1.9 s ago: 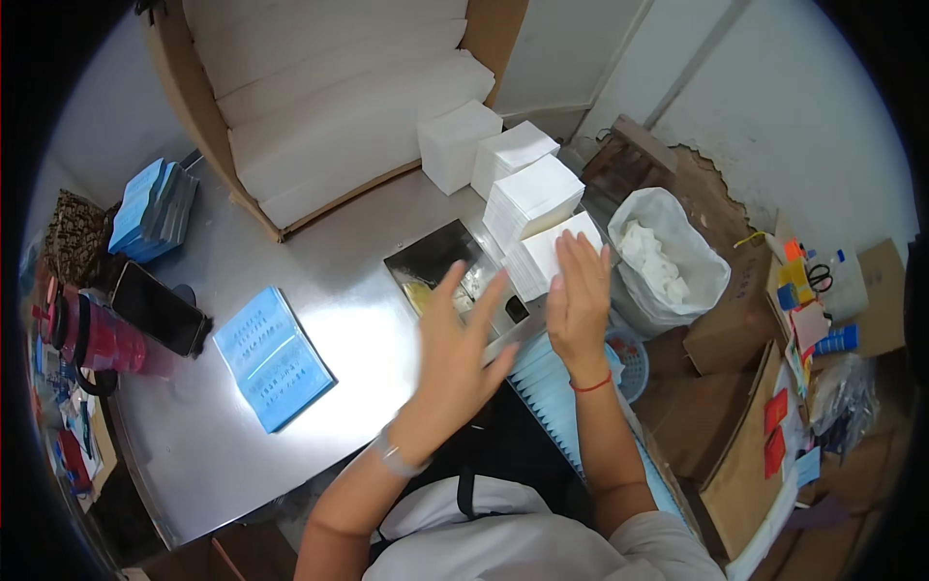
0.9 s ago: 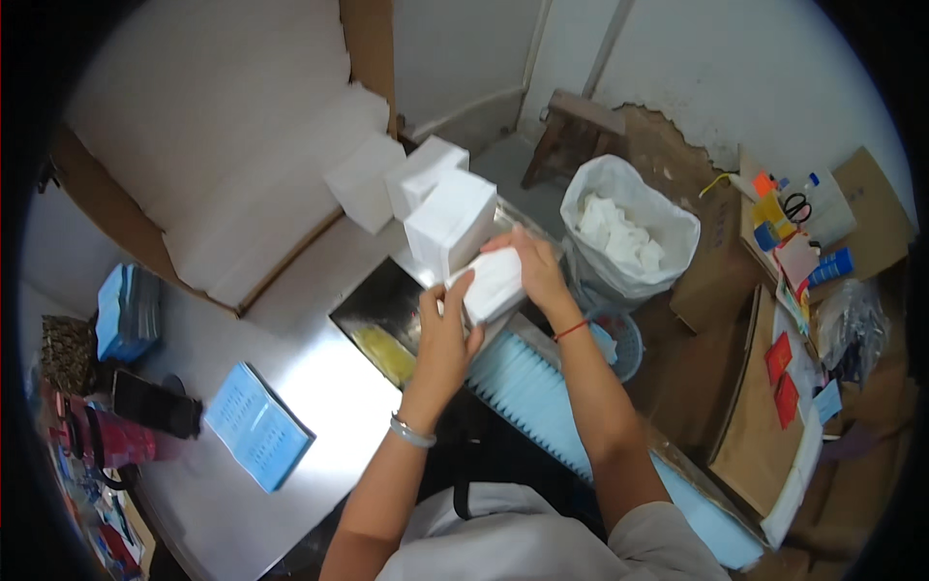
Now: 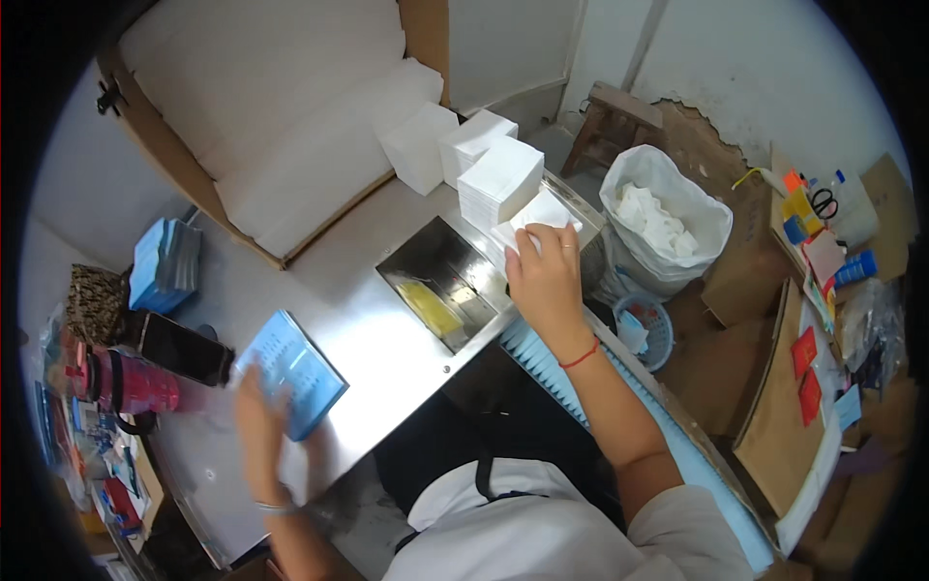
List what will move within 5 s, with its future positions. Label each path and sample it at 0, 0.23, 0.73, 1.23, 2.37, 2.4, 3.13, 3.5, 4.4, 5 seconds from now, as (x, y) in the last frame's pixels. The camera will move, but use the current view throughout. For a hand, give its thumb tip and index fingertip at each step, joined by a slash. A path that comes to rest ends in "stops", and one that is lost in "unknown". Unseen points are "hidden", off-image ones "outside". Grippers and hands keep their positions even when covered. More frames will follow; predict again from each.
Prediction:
blue plastic tissue wrapper: (292, 373) (296, 365) (437, 342) (420, 340) (438, 290) (445, 291) (487, 290) hidden hidden hidden
blue plastic tissue wrapper: hidden hidden (289, 367) (289, 367) (289, 367) (289, 367) (426, 342) (412, 342) (428, 342) (483, 273)
small bunch of white tissues: hidden (550, 215) (530, 228) (418, 333) hidden hidden hidden hidden hidden hidden
small bunch of white tissues: hidden hidden hidden hidden hidden hidden (529, 224) (414, 336) hidden hidden
left hand: (276, 385)/(253, 353) (294, 380)/(265, 350) (443, 373)/(426, 345) (429, 380)/(420, 353) (458, 388)/(462, 343) (428, 384)/(420, 341) (440, 376)/(420, 356) (417, 385)/(408, 356) (414, 379)/(410, 332) (414, 362)/(401, 335)
right hand: (513, 248)/(519, 233) (527, 244)/(527, 234) (527, 256)/(520, 224) (465, 326)/(457, 305) (443, 307)/(442, 306) (448, 301)/(448, 300) (532, 250)/(520, 225) (434, 347)/(418, 338) (444, 385)/(421, 377) (512, 357)/(509, 363)

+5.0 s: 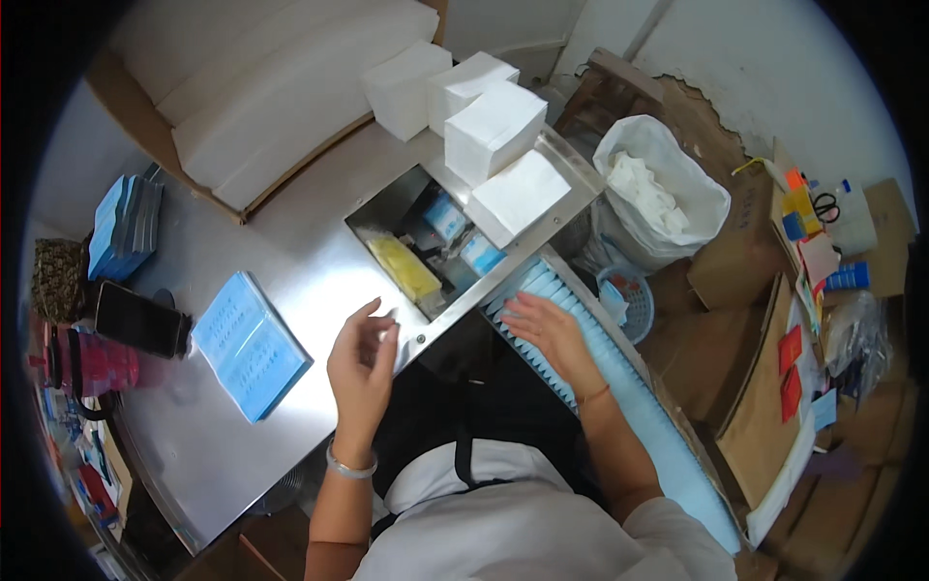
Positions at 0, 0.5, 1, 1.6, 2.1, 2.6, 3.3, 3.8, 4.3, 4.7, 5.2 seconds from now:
blue plastic tissue wrapper: (250, 346) (250, 346) (250, 346) (250, 346) (243, 345) (380, 312) (381, 324) (395, 311) (412, 259) (458, 232) hidden
blue plastic tissue wrapper: hidden hidden hidden hidden hidden (237, 342) (237, 342) (237, 342) (237, 342) (237, 342) (284, 323)
small bunch of white tissues: hidden hidden hidden (515, 193) (518, 194) (389, 368) hidden hidden hidden hidden hidden
small bunch of white tissues: hidden hidden hidden hidden hidden hidden (523, 189) (430, 268) hidden hidden hidden
left hand: (381, 334)/(367, 303) (311, 373)/(378, 435) (430, 432)/(414, 445) (285, 464)/(276, 461) (265, 374)/(250, 373) (379, 370)/(361, 327) (417, 337)/(386, 304) (394, 353)/(384, 312) (223, 374)/(220, 361) (246, 387)/(224, 358) (323, 363)/(304, 354)
right hand: (490, 329)/(487, 336) (528, 331)/(537, 333) (497, 226)/(505, 205) (508, 224)/(506, 204) (511, 232)/(515, 195) (398, 381)/(381, 369) (502, 223)/(505, 206) (460, 311)/(435, 291) (424, 263)/(424, 259) (497, 232)/(506, 209) (516, 223)/(509, 203)

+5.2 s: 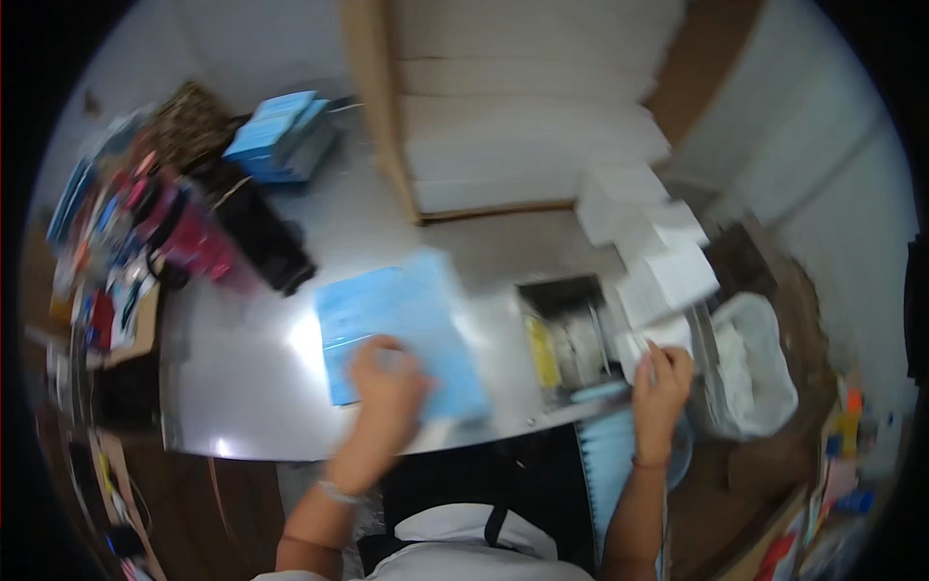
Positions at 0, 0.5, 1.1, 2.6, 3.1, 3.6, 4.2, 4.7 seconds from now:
blue plastic tissue wrapper: (421, 341) (514, 383) (509, 377) (511, 375) (528, 356) (588, 346) hidden hidden
blue plastic tissue wrapper: hidden (361, 339) (361, 339) (361, 339) (361, 339) (365, 337) (506, 380) (511, 382)
small bunch of white tissues: (655, 341) (513, 405) (500, 361) hidden hidden hidden hidden hidden
small bunch of white tissues: hidden hidden hidden hidden hidden (648, 342) (513, 384) hidden
left hand: (424, 388)/(412, 372) (491, 419)/(488, 378) (487, 421)/(465, 345) (498, 407)/(494, 378) (533, 433)/(570, 401) (371, 361)/(355, 336) (479, 408)/(487, 376) (524, 413)/(516, 364)
right hand: (642, 360)/(645, 341) (522, 420)/(503, 400) (491, 393)/(490, 375) (665, 288)/(665, 275) (531, 368)/(531, 360) (624, 356)/(631, 345) (514, 402)/(502, 384) (626, 364)/(631, 343)

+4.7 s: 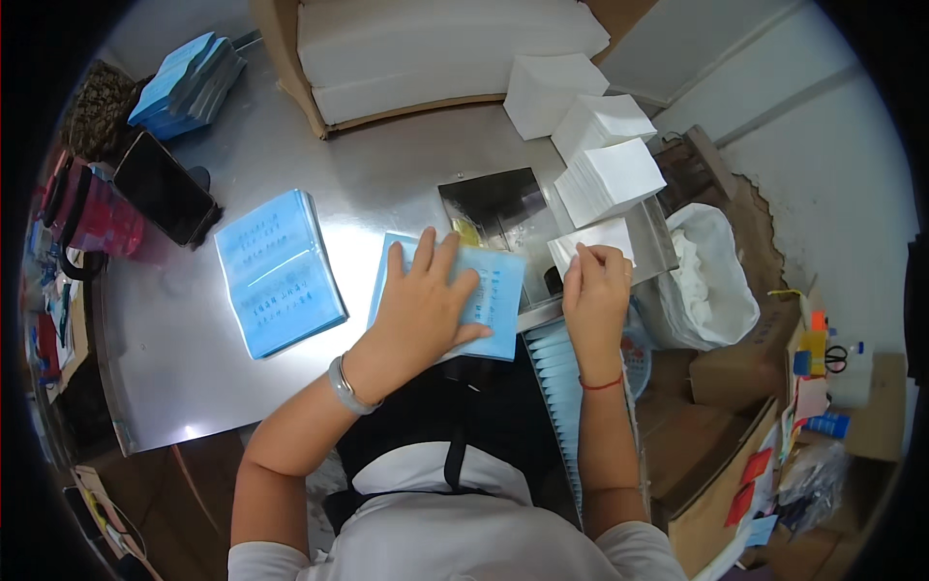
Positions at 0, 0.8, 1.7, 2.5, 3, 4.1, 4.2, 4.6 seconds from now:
blue plastic tissue wrapper: (450, 296) (505, 257) hidden hidden hidden hidden hidden hidden
blue plastic tissue wrapper: (280, 273) (278, 269) (441, 291) (463, 305) (496, 250) hidden hidden hidden
blue plastic tissue wrapper: hidden hidden (277, 267) (277, 267) (277, 267) (289, 264) (403, 278) (449, 294)
small bunch of white tissues: hidden hidden hidden hidden hidden (622, 199) (620, 206) (444, 324)
left hand: (469, 329)/(453, 276) (366, 325)/(365, 273) (401, 334)/(408, 305) (444, 346)/(443, 303) (441, 337)/(443, 298) (303, 299)/(286, 283) (398, 321)/(381, 301) (416, 340)/(409, 300)
right hand: (577, 268)/(581, 245) (531, 258)/(539, 250) (445, 342)/(431, 318) (600, 268)/(599, 239) (493, 267)/(497, 257) (606, 218)/(608, 207) (609, 225)/(611, 203) (444, 338)/(432, 316)

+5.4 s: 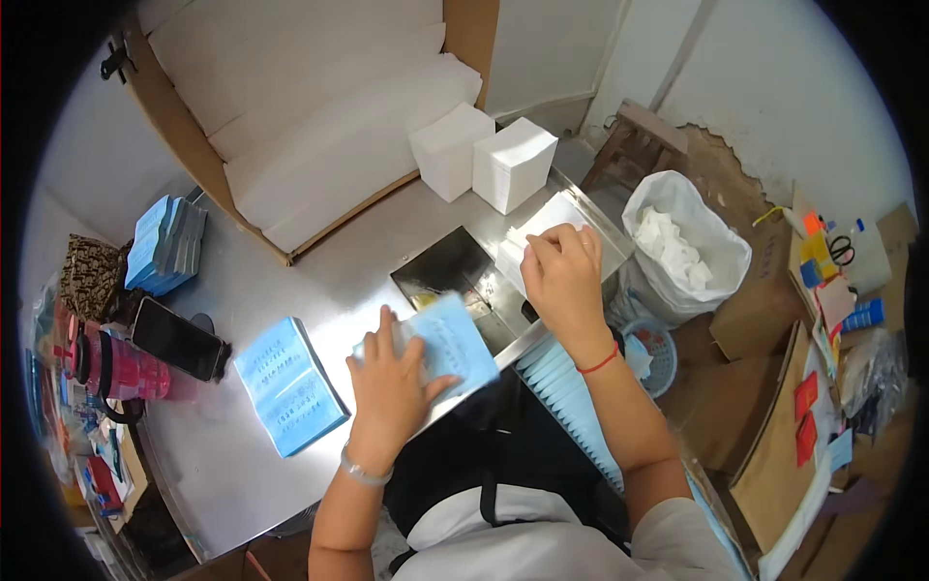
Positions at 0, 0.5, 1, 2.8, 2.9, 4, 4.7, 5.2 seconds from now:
blue plastic tissue wrapper: (290, 385) (290, 385) (290, 385) (458, 354) (451, 355) (430, 360) (450, 312) (496, 290)
small bunch of white tissues: (549, 225) (428, 383) hidden hidden hidden hidden hidden hidden
left hand: (449, 383)/(414, 352) (405, 387)/(405, 340) (403, 379)/(405, 353) (476, 381)/(459, 365) (471, 382)/(453, 364) (448, 394)/(415, 368) (460, 425)/(466, 383) (305, 395)/(281, 364)
right hand: (525, 254)/(527, 241) (435, 391)/(421, 379) (488, 379)/(486, 382) (578, 244)/(571, 215) (574, 246)/(565, 217) (547, 264)/(540, 247) (458, 315)/(454, 310) (534, 257)/(537, 237)

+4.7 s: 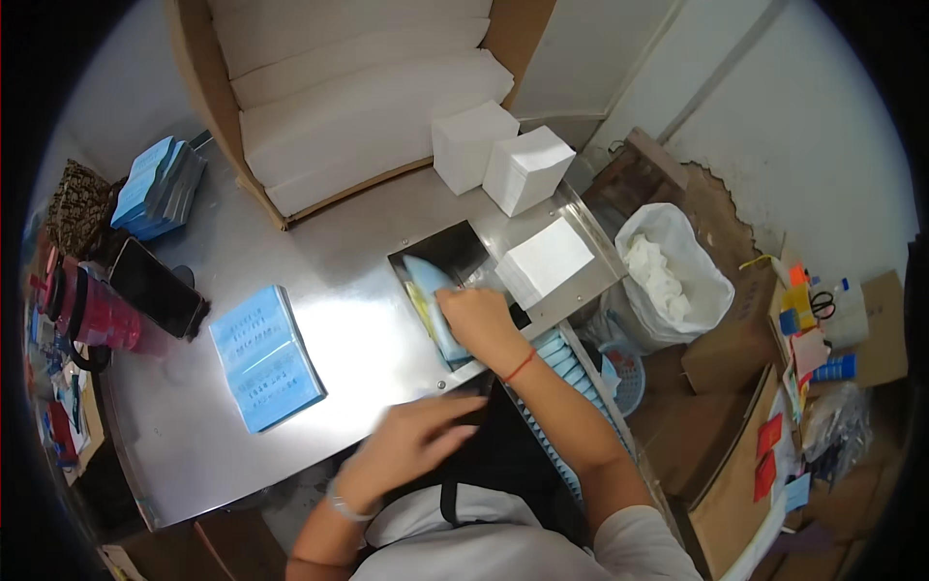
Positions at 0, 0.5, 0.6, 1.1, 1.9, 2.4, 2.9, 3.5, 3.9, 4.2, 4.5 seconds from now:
blue plastic tissue wrapper: (437, 306) (488, 291) (488, 291) hidden hidden hidden hidden hidden hidden hidden hidden
blue plastic tissue wrapper: (267, 357) (268, 350) (270, 352) (413, 353) (395, 352) (411, 346) (418, 350) (415, 353) (441, 299) stops
blue plastic tissue wrapper: hidden hidden hidden (265, 357) (265, 357) (265, 357) (265, 357) (265, 357) (257, 357) (264, 355) (409, 349)
small bunch of white tissues: hidden hidden hidden hidden (547, 251) (424, 376) hidden hidden hidden hidden hidden
left hand: (434, 421)/(446, 379) (277, 372)/(256, 336) (269, 374)/(248, 343) (414, 384)/(400, 367) (416, 380)/(393, 337) (398, 392)/(396, 351) (408, 396)/(398, 362) (409, 392)/(411, 337) (350, 384)/(319, 348) (277, 381)/(259, 369) (431, 389)/(408, 367)
right hand: (442, 311)/(439, 305) (529, 264)/(536, 246) (519, 275)/(524, 260) (537, 281)/(533, 249) (519, 283)/(525, 263) (475, 370)/(454, 342) (529, 275)/(536, 257) (432, 377)/(414, 363) (497, 285)/(499, 272) (524, 284)/(525, 267) (541, 284)/(532, 252)

